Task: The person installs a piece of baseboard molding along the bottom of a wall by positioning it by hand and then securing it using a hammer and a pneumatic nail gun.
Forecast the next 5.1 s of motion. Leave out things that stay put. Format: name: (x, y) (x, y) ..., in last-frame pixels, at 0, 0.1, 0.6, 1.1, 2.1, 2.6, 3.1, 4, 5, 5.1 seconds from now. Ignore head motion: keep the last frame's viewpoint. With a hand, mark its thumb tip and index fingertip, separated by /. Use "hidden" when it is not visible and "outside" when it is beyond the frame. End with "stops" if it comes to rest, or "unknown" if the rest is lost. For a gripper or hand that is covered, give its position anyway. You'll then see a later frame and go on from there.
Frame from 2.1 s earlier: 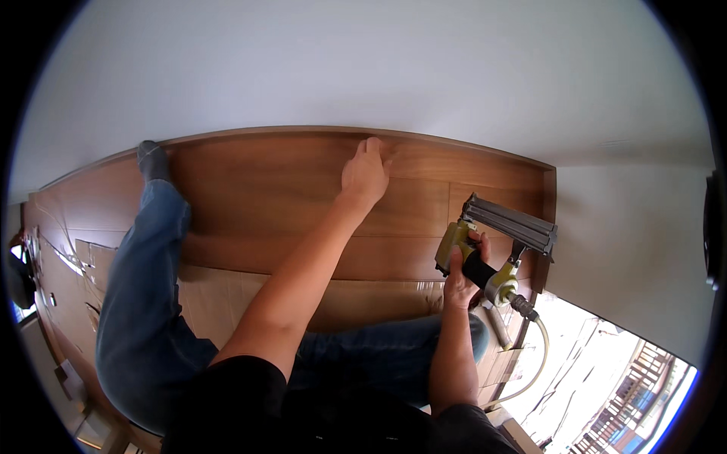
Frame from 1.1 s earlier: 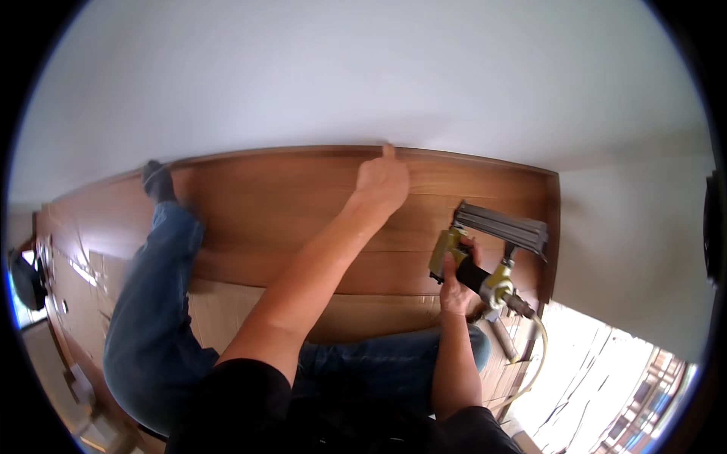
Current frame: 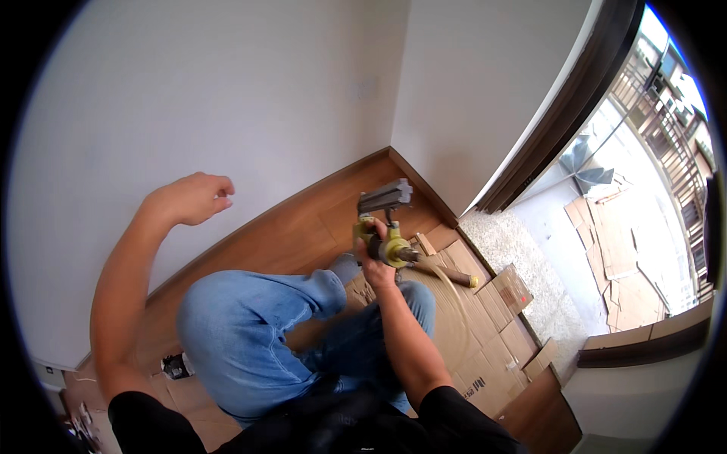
yellow-green pneumatic nail gun: (384, 227) (409, 234) (467, 271) (457, 264) (429, 221) (467, 245) (477, 293) (426, 256) stops
claw hammer with wooden handle: (450, 274) (450, 274) (450, 274) (450, 274) (450, 274) (450, 274) (450, 274) (450, 274) (419, 137) (416, 127)
left hand: (226, 200)/(226, 193) (251, 188)/(251, 184) (291, 170)/(290, 166) (311, 143)/(306, 142) (378, 185)/(366, 187) (375, 184)/(367, 186) (356, 199)/(346, 199) (361, 198)/(351, 199) stops
right hand: (358, 241)/(371, 221) (383, 246)/(398, 225) (442, 276)/(462, 261) (433, 273)/(450, 257) (416, 260)/(432, 243) (451, 269)/(471, 265) (484, 308)/(480, 304) (431, 281)/(440, 265) (414, 131)/(415, 133) (413, 116)/(409, 122)

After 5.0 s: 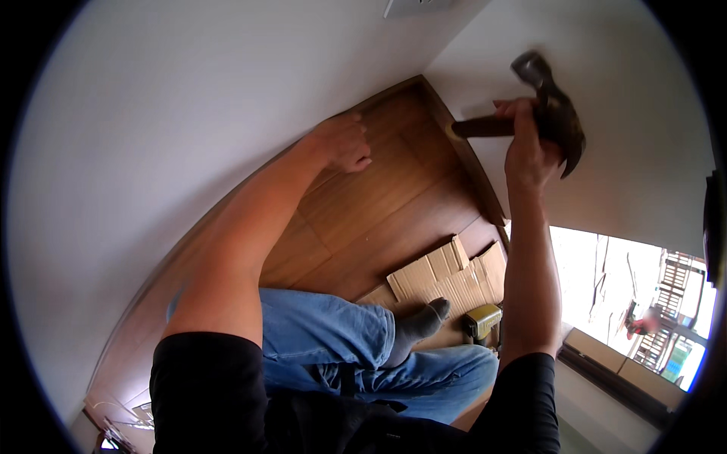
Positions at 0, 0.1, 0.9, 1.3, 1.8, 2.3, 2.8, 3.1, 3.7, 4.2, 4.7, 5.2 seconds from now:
claw hammer with wooden handle: (525, 121) (522, 94) (487, 78) (501, 81) (510, 123) (430, 172) (422, 214) (424, 255) (423, 245) (521, 89) (486, 175) (466, 265)
right hand: (516, 102)/(515, 103) (519, 67)/(509, 75) (477, 54)/(476, 59) (494, 57)/(488, 60) (484, 99)/(494, 92) (420, 175)/(431, 159) (414, 214)/(424, 193) (399, 251)/(407, 230) (412, 248)/(422, 221) (500, 61)/(500, 57) (466, 174)/(473, 156) (449, 271)/(454, 248)

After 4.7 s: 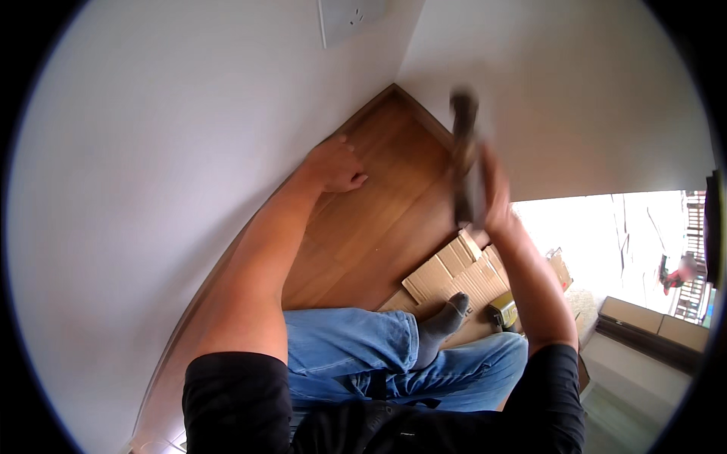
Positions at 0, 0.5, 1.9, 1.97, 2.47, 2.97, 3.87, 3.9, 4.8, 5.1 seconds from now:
yellow-green pneumatic nail gun: (504, 312) (504, 312) (514, 307) (518, 308) (522, 304) (577, 312) (415, 158) (415, 158) (409, 152) (408, 153)
claw hammer with wooden handle: (468, 165) (496, 259) (511, 250) stops
left hand: (362, 177)/(341, 178) (361, 179)/(342, 177) (359, 174)/(343, 175) (364, 173)/(347, 175) (374, 172)/(358, 173) (368, 173)/(352, 174) (353, 179)/(334, 179) (353, 179)/(334, 180) (350, 180)/(331, 178) (352, 176)/(339, 178)
right hand: (449, 168)/(452, 149) (463, 266)/(464, 241) (510, 332)/(532, 298) (513, 335)/(530, 304) (518, 332)/(532, 305) (564, 344)/(581, 305) (406, 197)/(420, 153) (405, 197)/(419, 152) (399, 187)/(412, 154) (397, 182)/(411, 156)

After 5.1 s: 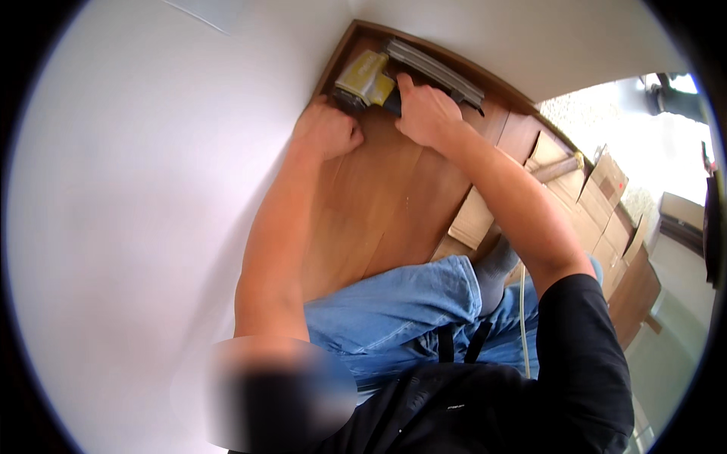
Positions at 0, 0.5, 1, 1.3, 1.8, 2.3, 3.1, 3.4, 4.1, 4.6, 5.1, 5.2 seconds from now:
yellow-green pneumatic nail gun: (398, 84) (411, 97) (439, 185) (439, 179) (447, 177) (440, 76) (415, 36) (409, 33) (407, 31) (408, 32) (438, 47) (469, 63)
right hand: (404, 118)/(408, 86) (424, 134)/(418, 82) (456, 208)/(424, 180) (458, 205)/(428, 179) (443, 189)/(433, 195) (441, 97)/(448, 82) (413, 65)/(406, 46) (408, 62)/(401, 44) (406, 60)/(398, 46) (405, 61)/(397, 46) (434, 74)/(427, 52) (463, 94)/(456, 68)

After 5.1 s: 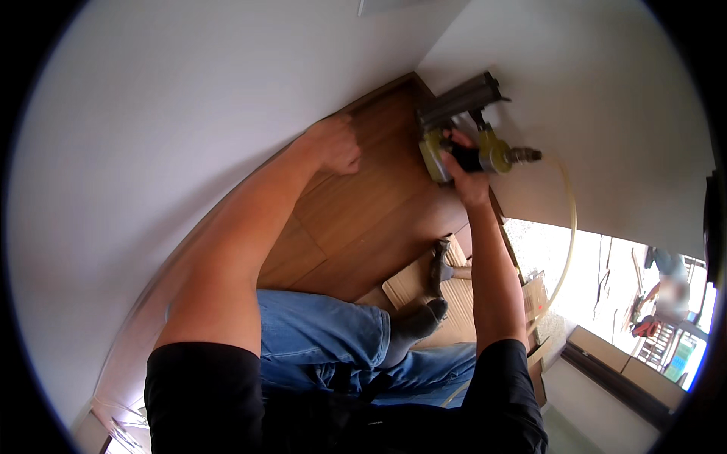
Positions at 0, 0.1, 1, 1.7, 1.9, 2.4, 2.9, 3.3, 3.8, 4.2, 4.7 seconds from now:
yellow-green pneumatic nail gun: (461, 136) (476, 163) (492, 385) (490, 382) (488, 386) (487, 384) (473, 374) (471, 380) (472, 385) (497, 391) (497, 391)
left hand: (353, 159)/(334, 160) (352, 159)/(334, 160) (308, 260)/(306, 252) (199, 279)/(200, 275) (173, 259)/(183, 257) (132, 294)/(136, 299) (148, 288)/(147, 281) (189, 315)/(190, 308) (170, 253)/(167, 230) (470, 212)/(454, 198) (486, 215)/(470, 212)
right hand: (444, 155)/(450, 134) (457, 183)/(464, 161) (492, 388)/(493, 378) (479, 367)/(475, 365) (478, 369)/(474, 367) (471, 378)/(466, 378) (457, 380)/(448, 385) (449, 391)/(467, 383) (460, 393)/(466, 387) (566, 276)/(562, 261) (509, 207)/(499, 206)

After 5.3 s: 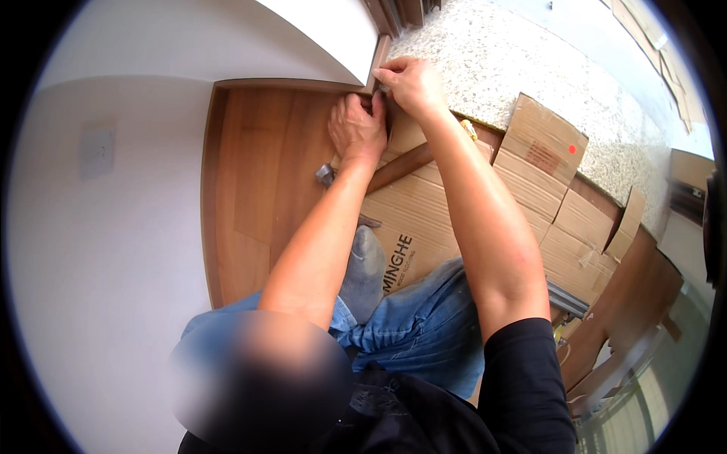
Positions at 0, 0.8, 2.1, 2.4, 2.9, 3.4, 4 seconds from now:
left hand: (379, 95)/(367, 107) (386, 95)/(370, 103) (386, 97)/(369, 103) (388, 97)/(371, 101) (393, 96)/(378, 101) (398, 95)/(384, 99) (398, 95)/(385, 98)
right hand: (376, 73)/(387, 70) (382, 73)/(391, 72) (382, 74)/(394, 71) (385, 73)/(398, 66) (388, 73)/(404, 52) (396, 75)/(408, 53) (397, 75)/(410, 53)

